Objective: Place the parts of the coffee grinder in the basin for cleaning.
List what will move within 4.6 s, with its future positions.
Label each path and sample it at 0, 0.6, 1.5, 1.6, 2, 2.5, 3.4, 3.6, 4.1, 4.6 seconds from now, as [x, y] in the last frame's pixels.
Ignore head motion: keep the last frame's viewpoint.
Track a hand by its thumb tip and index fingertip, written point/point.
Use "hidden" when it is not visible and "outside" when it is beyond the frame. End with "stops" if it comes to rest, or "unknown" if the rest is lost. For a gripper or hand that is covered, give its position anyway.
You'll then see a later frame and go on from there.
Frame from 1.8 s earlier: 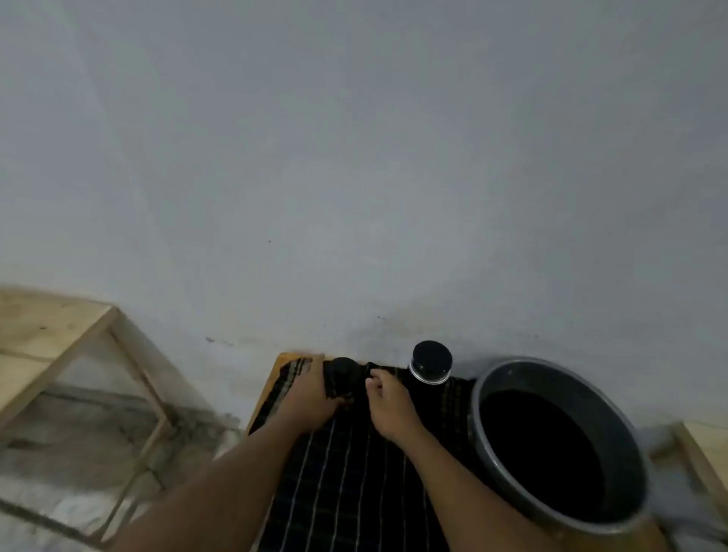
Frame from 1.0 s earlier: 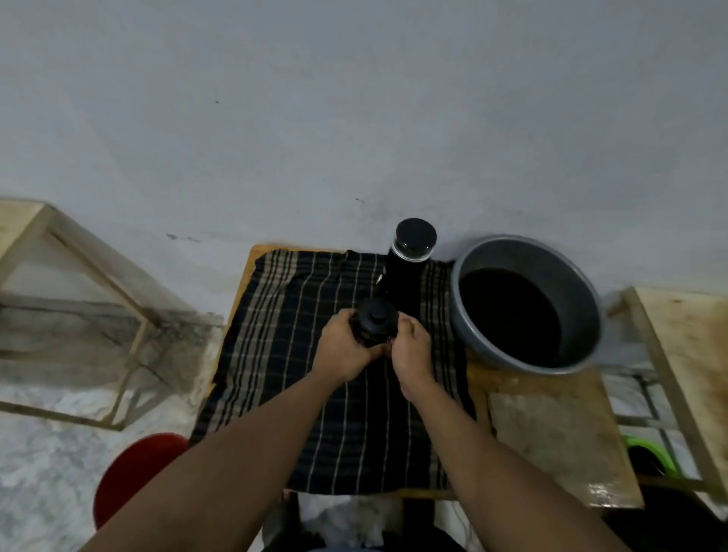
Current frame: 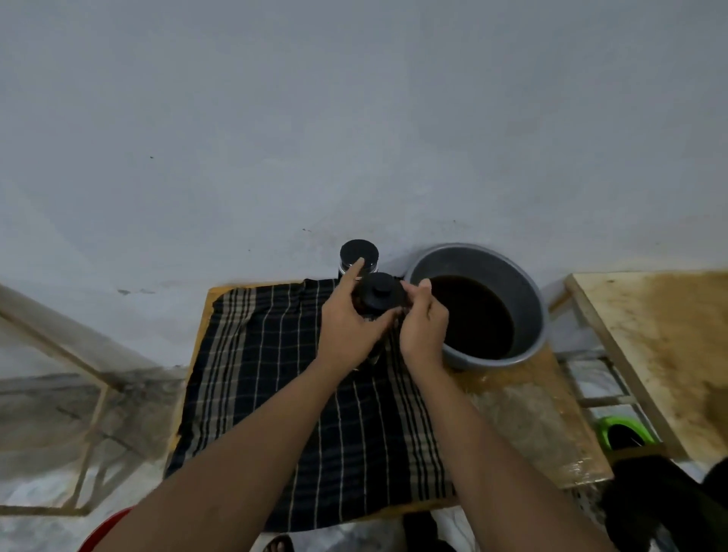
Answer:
French press plunger with black lid: [379, 296] [466, 298] [458, 316] [455, 315] [457, 310] [455, 312] [455, 305] [459, 305] [466, 314] [470, 323]
left hand: [395, 311]/[365, 265] [470, 290]/[443, 283] [460, 322]/[436, 302] [457, 322]/[435, 302] [460, 315]/[433, 303] [456, 320]/[429, 305] [452, 322]/[438, 302] [456, 324]/[442, 305] [460, 308]/[458, 317] [461, 314]/[456, 317]
right hand: [425, 284]/[397, 284] [505, 288]/[483, 299] [477, 310]/[475, 317] [470, 305]/[474, 316] [474, 308]/[469, 307] [475, 298]/[467, 298] [451, 310]/[443, 314] [451, 311]/[443, 312] [469, 314]/[460, 317] [467, 321]/[464, 326]

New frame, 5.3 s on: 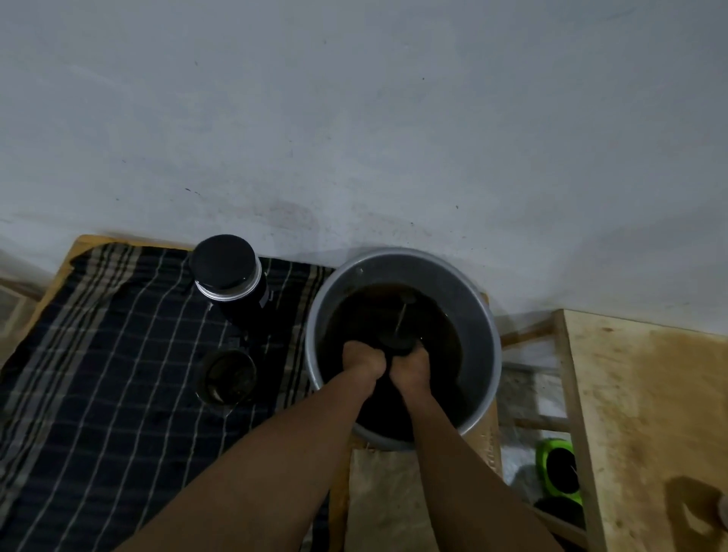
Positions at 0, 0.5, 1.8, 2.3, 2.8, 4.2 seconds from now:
French press plunger with black lid: [397, 337] [391, 333] [395, 353] [396, 355] [385, 356] [396, 314]
left hand: [372, 347]/[369, 347] [385, 345]/[390, 341] [407, 370]/[383, 307] [401, 360]/[391, 332] [368, 342]/[386, 331] [389, 326]/[371, 333]
right hand: [390, 349]/[390, 344] [409, 342]/[406, 330] [413, 365]/[410, 366] [409, 339]/[404, 343] [404, 329]/[392, 341] [441, 325]/[432, 314]

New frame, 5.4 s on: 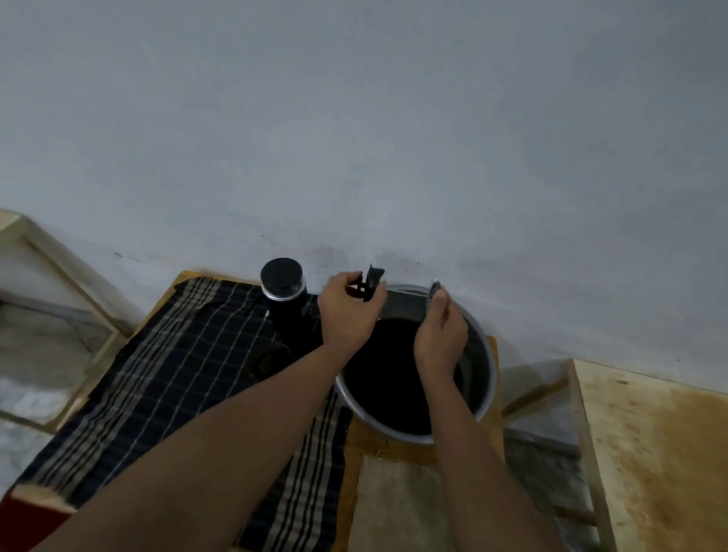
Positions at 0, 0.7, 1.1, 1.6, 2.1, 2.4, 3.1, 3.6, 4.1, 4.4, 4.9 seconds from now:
French press plunger with black lid: [396, 290] [195, 357] [214, 381] [211, 382] [201, 382] stops
glass French press beaker with black frame: [271, 363] [271, 363] [271, 363] [271, 363] [268, 365] [315, 353] [419, 363] [420, 359] [411, 342] [414, 361] [415, 363]
left hand: [380, 284]/[361, 279] [167, 346]/[154, 344] [183, 374]/[170, 363] [192, 357]/[181, 338] [269, 386]/[271, 355] [318, 371]/[318, 323] [391, 377]/[406, 341] [395, 364]/[407, 337] [403, 364]/[391, 322] [410, 344]/[382, 338] [394, 333]/[372, 348]
right hand: [443, 291]/[429, 292] [205, 348]/[223, 351] [219, 372]/[237, 374] [215, 360]/[234, 349] [267, 346]/[294, 346] [330, 325]/[347, 330] [465, 342]/[450, 364] [443, 333]/[432, 352] [433, 337]/[428, 345] [438, 345]/[434, 367] [445, 347]/[438, 356]

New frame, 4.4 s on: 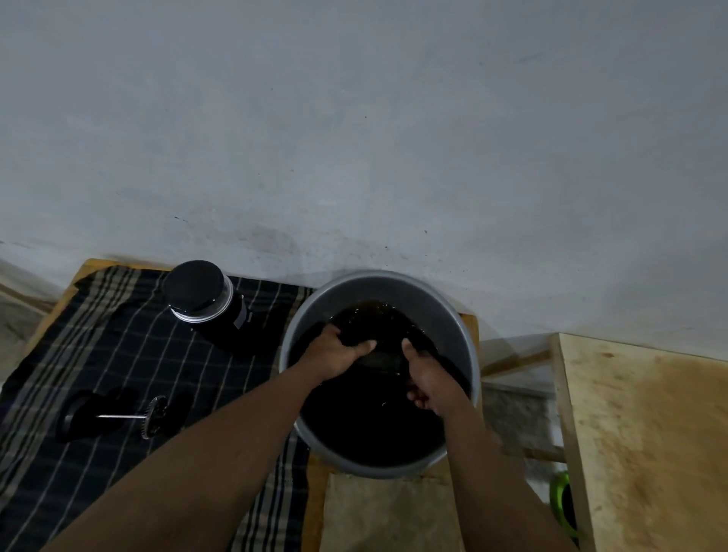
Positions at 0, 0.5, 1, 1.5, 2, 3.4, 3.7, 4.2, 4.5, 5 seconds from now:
glass French press beaker with black frame: [381, 357] [381, 359] [362, 338] [389, 351] [373, 353] [386, 323] [386, 328] [393, 346] [378, 364] [141, 392]
left hand: [375, 341]/[343, 330] [355, 328]/[331, 341] [353, 318]/[363, 358] [368, 307]/[351, 356] [363, 333]/[340, 324] [405, 348]/[376, 317] [397, 370]/[386, 327] [401, 388]/[389, 332] [381, 410]/[378, 344] [130, 440]/[147, 365]
right hand: [408, 338]/[404, 362] [416, 339]/[409, 350] [375, 316]/[399, 277] [414, 349]/[384, 360] [399, 343]/[385, 346] [406, 348]/[383, 338] [416, 339]/[422, 320] [436, 329]/[390, 329] [431, 352]/[380, 339] [165, 359]/[144, 377]

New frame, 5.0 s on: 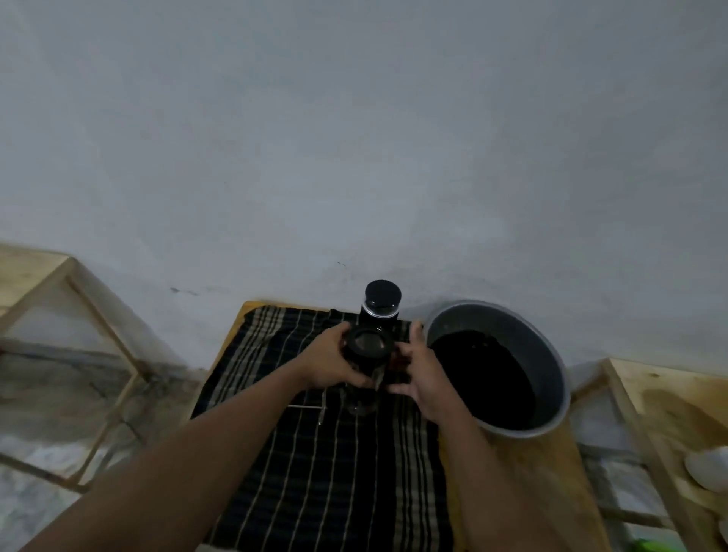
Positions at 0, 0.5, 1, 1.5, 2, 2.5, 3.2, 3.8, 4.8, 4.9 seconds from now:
glass French press beaker with black frame: [366, 359] [303, 350] [305, 350] [303, 344] stops
round black coffee grinder lid: [382, 295] [382, 295] [382, 295] [388, 295] [386, 294] [388, 293] [463, 291] [479, 383] [476, 376] [477, 376]
left hand: [366, 387]/[365, 343] [308, 361]/[297, 330] [306, 369]/[290, 335] [393, 331]/[371, 289] [400, 310]/[375, 282] [403, 307]/[375, 279] [447, 262]/[456, 304] [482, 387]/[475, 379] [474, 366]/[470, 366] [477, 370]/[478, 364]
right hand: [413, 319]/[374, 345] [330, 323]/[319, 337] [328, 339]/[325, 343] [396, 295]/[403, 293] [375, 296]/[390, 287] [377, 297]/[385, 293] [478, 286]/[481, 298] [492, 386]/[490, 389] [475, 381]/[469, 373] [482, 371]/[476, 378]

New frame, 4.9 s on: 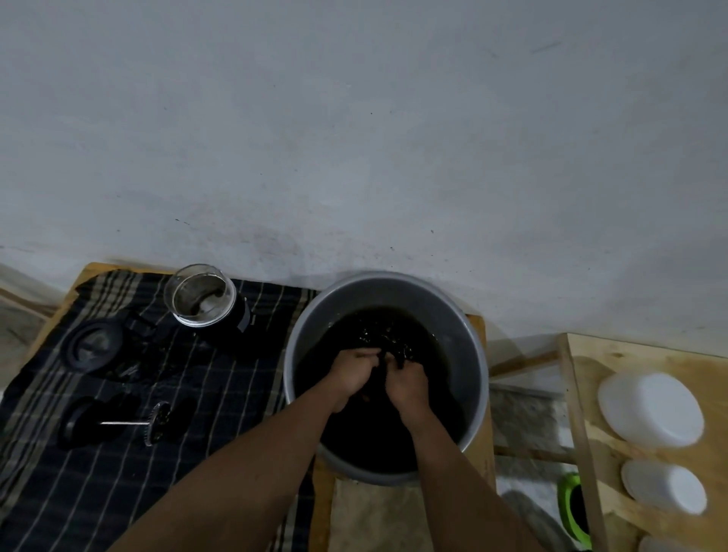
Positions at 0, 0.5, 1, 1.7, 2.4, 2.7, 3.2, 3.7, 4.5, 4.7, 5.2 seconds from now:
round black coffee grinder lid: [382, 364] [381, 358] [380, 357] [386, 353] [383, 349] [383, 360] [382, 345] [385, 341] [297, 354] [228, 385] [225, 391]
left hand: [379, 361]/[384, 351] [375, 364]/[373, 357] [382, 368]/[378, 355] [365, 358]/[369, 348] [372, 342]/[375, 350] [373, 355]/[372, 358] [375, 345]/[371, 333] [377, 351]/[378, 335] [281, 357]/[279, 348] [208, 387]/[215, 373] [198, 401]/[211, 383]
right hand: [387, 359]/[382, 365] [389, 365]/[388, 356] [393, 368]/[391, 354] [405, 353]/[406, 335] [383, 350]/[385, 336] [382, 366]/[384, 357] [394, 353]/[392, 337] [396, 348]/[399, 340] [304, 362]/[310, 350] [224, 392]/[225, 391] [211, 396]/[241, 379]

